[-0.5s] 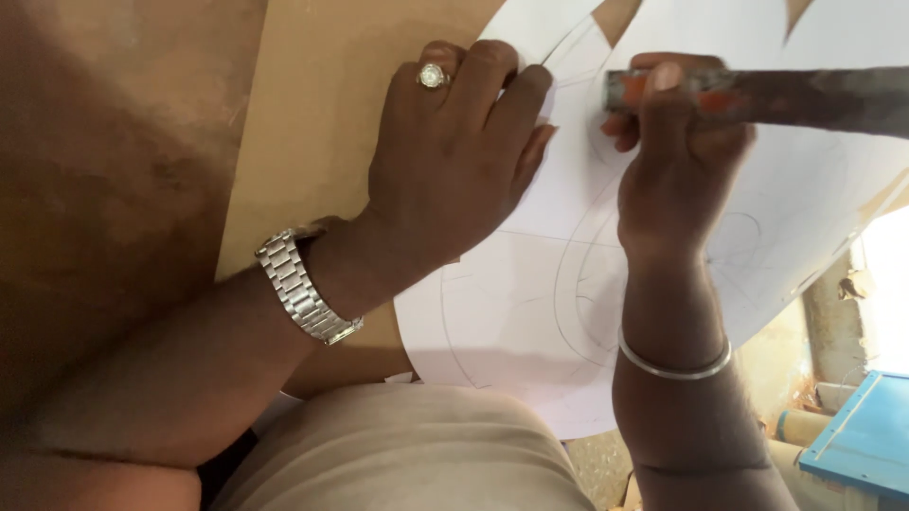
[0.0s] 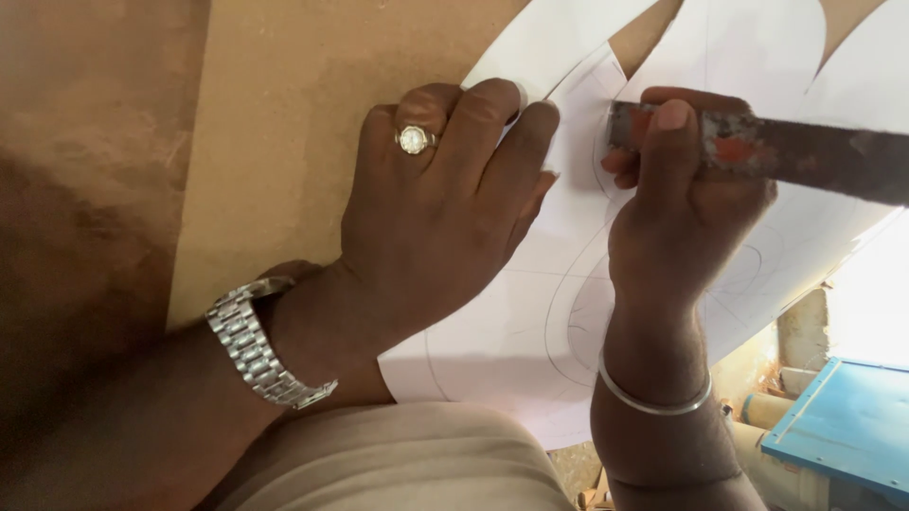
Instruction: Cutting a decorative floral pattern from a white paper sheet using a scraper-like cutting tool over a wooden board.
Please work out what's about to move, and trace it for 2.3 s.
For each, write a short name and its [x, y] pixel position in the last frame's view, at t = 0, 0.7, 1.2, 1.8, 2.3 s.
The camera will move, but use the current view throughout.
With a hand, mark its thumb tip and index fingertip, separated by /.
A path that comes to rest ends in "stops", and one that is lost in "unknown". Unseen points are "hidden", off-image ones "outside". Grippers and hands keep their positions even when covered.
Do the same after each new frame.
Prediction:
flat metal cutting blade with orange marks: [764, 148] [742, 157] [736, 171] [746, 177] [739, 180]
left hand: [543, 168]/[539, 98] [535, 172]/[531, 113] [530, 168]/[531, 111] [521, 162]/[528, 106] [505, 153]/[522, 103]
right hand: [677, 103]/[642, 117] [647, 138]/[634, 144] [645, 155]/[638, 161] [661, 144]/[650, 146] [654, 146]/[645, 157]

